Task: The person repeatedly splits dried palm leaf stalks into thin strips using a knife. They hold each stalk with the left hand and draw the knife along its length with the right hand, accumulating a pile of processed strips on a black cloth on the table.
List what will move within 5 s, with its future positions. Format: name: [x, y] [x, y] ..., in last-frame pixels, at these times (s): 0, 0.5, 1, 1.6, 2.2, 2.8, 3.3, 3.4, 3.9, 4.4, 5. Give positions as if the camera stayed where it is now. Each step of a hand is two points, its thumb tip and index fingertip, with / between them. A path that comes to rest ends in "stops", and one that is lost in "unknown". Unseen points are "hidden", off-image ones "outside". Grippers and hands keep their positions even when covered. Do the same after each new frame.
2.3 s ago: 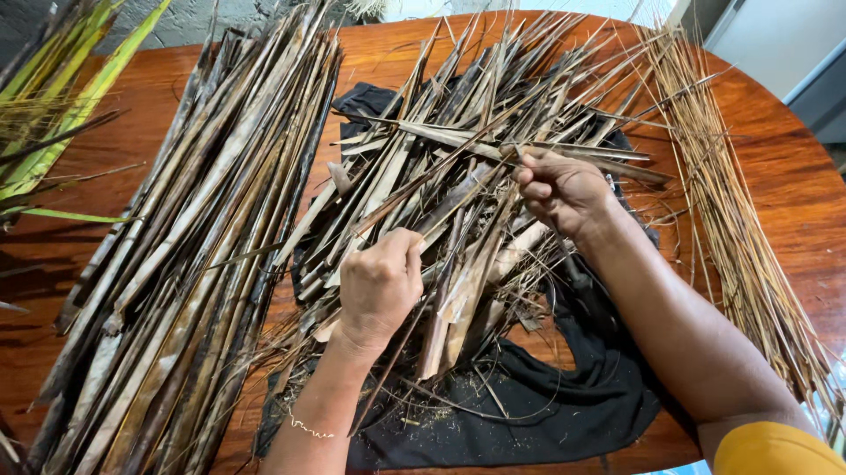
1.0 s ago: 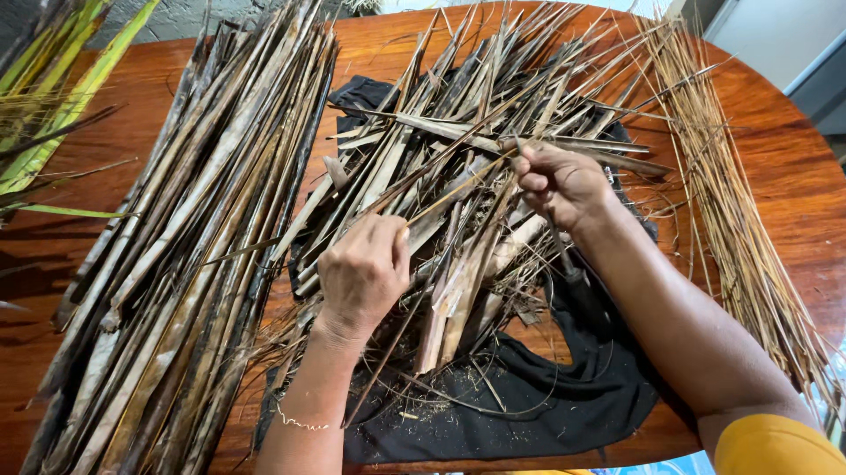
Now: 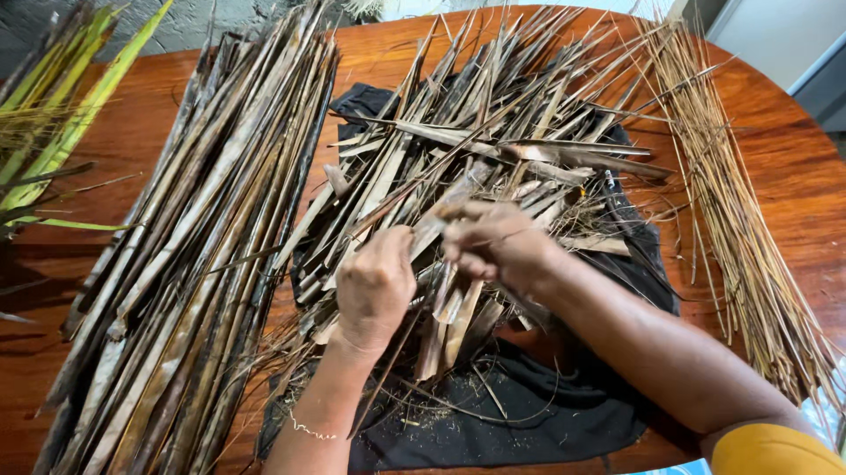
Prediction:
small kitchen knife: [492, 273] [576, 202] [502, 267] [499, 272] [618, 189] [505, 267] [518, 258] [490, 268] [545, 236] [533, 239] [487, 283]
thin tan palm midrib: [482, 182] [479, 169] [496, 173] [500, 183] [469, 164] [481, 181] stops
left hand: [410, 239]/[411, 238] [402, 239]/[403, 241] [423, 249]/[427, 252] [420, 251]/[428, 257] [395, 234]/[399, 252] [427, 248]/[428, 251] [405, 242]/[418, 248] [422, 248]/[425, 248] [404, 240]/[416, 252] [411, 243]/[424, 251] [409, 250]/[416, 254]
right hand: [448, 230]/[436, 219] [554, 138]/[549, 134] [455, 219]/[455, 214] [462, 215]/[457, 220] [599, 114]/[597, 115] [463, 219]/[455, 220] [472, 210]/[458, 193] [449, 226]/[435, 218] [499, 189]/[474, 172] [489, 189]/[475, 180] [444, 241]/[434, 228]

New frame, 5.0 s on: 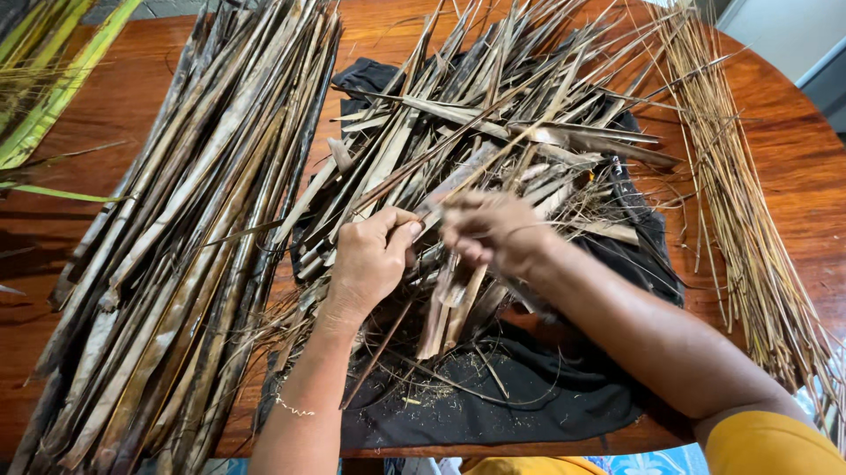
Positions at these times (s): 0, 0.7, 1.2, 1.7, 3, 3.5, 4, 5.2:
small kitchen knife: [492, 264] [485, 262] [497, 257] [504, 250] [560, 204] [505, 248] [543, 219] [530, 272]
thin tan palm midrib: [497, 156] [500, 155] [497, 149] [500, 148] [498, 147] [497, 158] [467, 127] hidden
left hand: [414, 228]/[421, 231] [419, 224]/[421, 227] [414, 217]/[415, 216] [415, 218]/[420, 210] [402, 210]/[397, 219] [421, 218]/[416, 217] [377, 204]/[373, 205] [354, 182]/[354, 172]
right hand: [450, 220]/[440, 206] [440, 226]/[434, 214] [456, 206]/[446, 201] [468, 193]/[466, 193] [518, 141]/[526, 144] [465, 191]/[462, 194] [495, 173]/[473, 153] [470, 313]/[483, 328]

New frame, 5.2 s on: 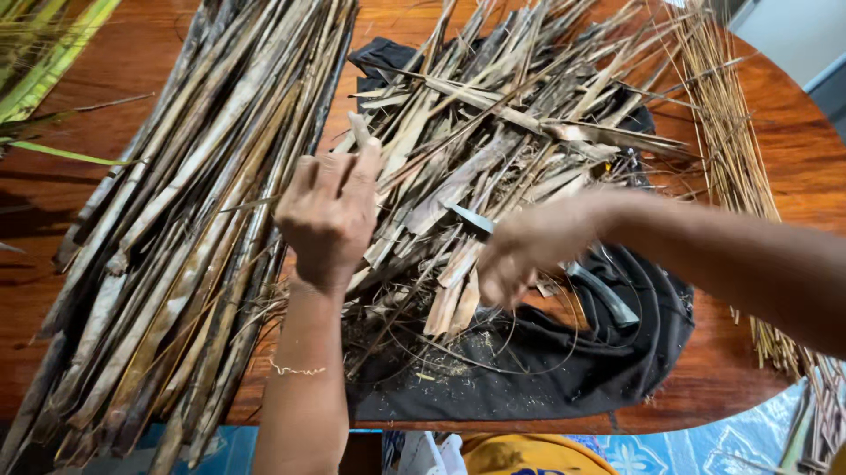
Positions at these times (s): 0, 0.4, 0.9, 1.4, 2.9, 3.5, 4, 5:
small kitchen knife: [542, 256] [542, 256] [542, 256] [542, 256] [528, 242] [525, 247] [541, 242] [542, 201]
dark mottled dried palm leaf: hidden hidden hidden hidden [267, 210] [248, 215] [249, 206] [233, 151]
left hand: [375, 153]/[376, 142] [441, 198]/[438, 187] [397, 191]/[394, 191] [278, 135]/[267, 141] [261, 220]/[269, 225] [234, 177]/[238, 178] [259, 200]/[258, 188] [228, 138]/[228, 113]
right hand: [487, 289]/[497, 305] [542, 272]/[514, 239] [809, 237]/[782, 198] [814, 238]/[803, 226] [500, 229]/[494, 227] [497, 235]/[486, 224] [498, 228]/[488, 223] [504, 162]/[496, 161]

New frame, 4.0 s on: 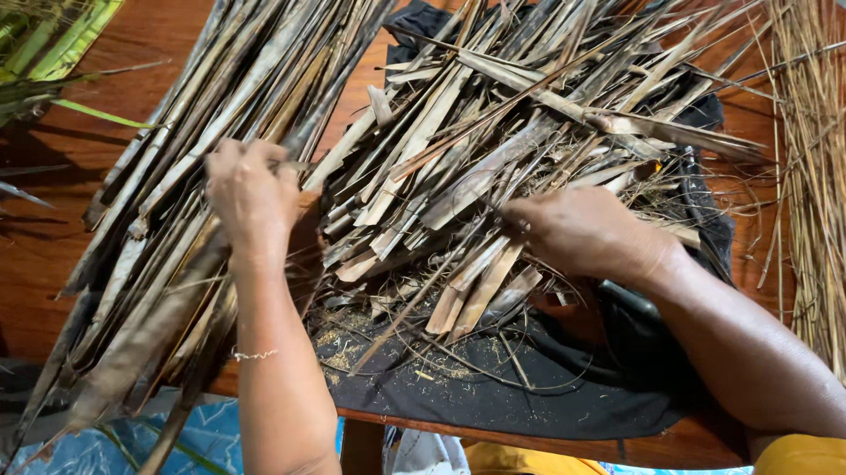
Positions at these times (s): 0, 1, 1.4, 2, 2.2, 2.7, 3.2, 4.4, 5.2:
small kitchen knife: [568, 253] [575, 210] [584, 232] [564, 238] [569, 233] [575, 237] [563, 222] [576, 216] [579, 207]
dark mottled dried palm leaf: [271, 178] [249, 124] [424, 154] [496, 169] [502, 167] [505, 183] [489, 175] [483, 178] [493, 156]
left hand: [281, 173]/[281, 161] [245, 111]/[245, 84] [435, 151]/[429, 160] [484, 169]/[484, 178] [489, 173]/[502, 187] [480, 183]/[491, 203] [464, 195]/[472, 164] [460, 206]/[472, 192] [490, 169]/[496, 159]
right hand: [524, 230]/[514, 223] [539, 160]/[530, 158] [546, 172]/[518, 170] [522, 178]/[499, 145] [521, 183]/[503, 151] [528, 195]/[504, 172] [520, 178]/[508, 169] [543, 158]/[534, 149] [559, 155]/[555, 142]

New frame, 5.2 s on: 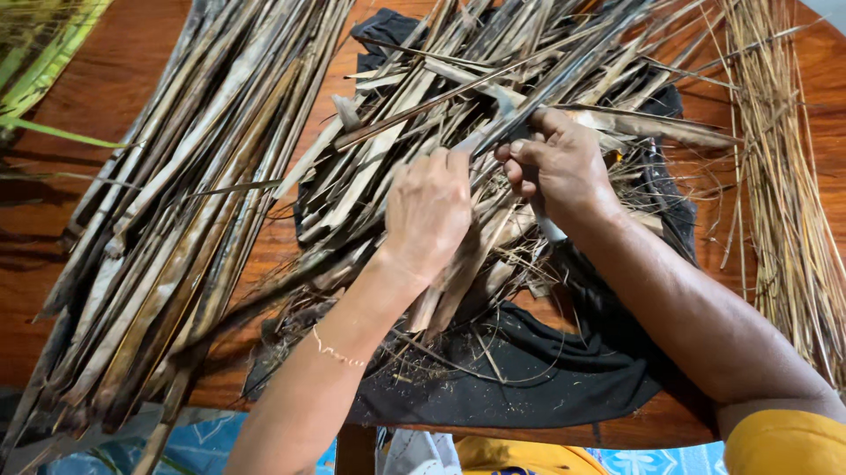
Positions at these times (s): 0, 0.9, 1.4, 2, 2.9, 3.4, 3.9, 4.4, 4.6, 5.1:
small kitchen knife: [539, 201] [667, 139] [558, 181] [598, 149] [545, 194] [519, 216] [543, 206] [500, 228] [538, 213] [494, 235]
dark mottled dried palm leaf: [456, 156] [313, 104] [430, 158] [434, 172] [453, 161] [443, 169] [444, 164] [436, 178] [432, 178] [430, 182]
left hand: [455, 168]/[460, 158] [336, 106]/[325, 71] [457, 109]/[468, 91] [449, 177]/[440, 152] [457, 172]/[457, 149] [438, 162]/[443, 159] [428, 168]/[430, 171] [440, 191]/[431, 193] [428, 198]/[427, 200] [434, 192]/[431, 194]
right hand: [519, 152]/[514, 139] [688, 70]/[687, 23] [532, 132]/[513, 91] [594, 75]/[594, 62] [526, 129]/[515, 114] [491, 163]/[470, 155] [514, 140]/[500, 116] [466, 187]/[454, 167] [503, 139]/[491, 130] [460, 204]/[445, 181]

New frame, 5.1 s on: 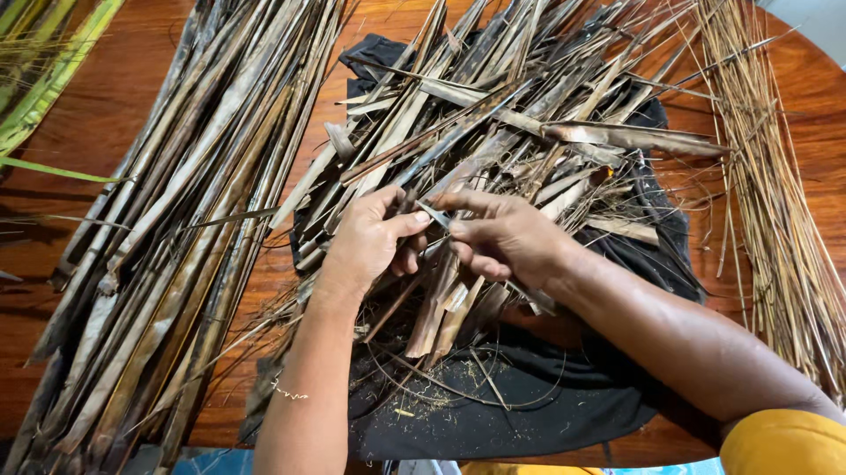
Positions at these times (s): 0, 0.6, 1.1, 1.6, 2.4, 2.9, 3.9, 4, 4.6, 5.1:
small kitchen knife: [489, 257] [584, 201] [522, 246] [503, 260] [503, 264] [547, 216] [541, 217] [521, 245] [573, 186] [508, 255]
dark mottled dried palm leaf: [423, 207] [429, 204] [432, 202] [428, 203] [430, 202] [427, 207] [435, 202] stops
left hand: [428, 217]/[424, 219] [431, 223]/[430, 230] [435, 226]/[427, 223] [418, 215]/[420, 220] [423, 197]/[424, 200] [434, 227]/[411, 182] [431, 217]/[431, 217] [426, 215]/[428, 219] [451, 223]/[449, 217] [432, 201]/[437, 205]
right hand: [454, 229]/[437, 205] [555, 126]/[534, 97] [478, 185]/[462, 174] [466, 216]/[448, 198] [461, 207]/[439, 200] [514, 146]/[516, 143] [510, 158]/[498, 134] [479, 194]/[456, 171] [545, 120]/[548, 122] [466, 213]/[441, 183]

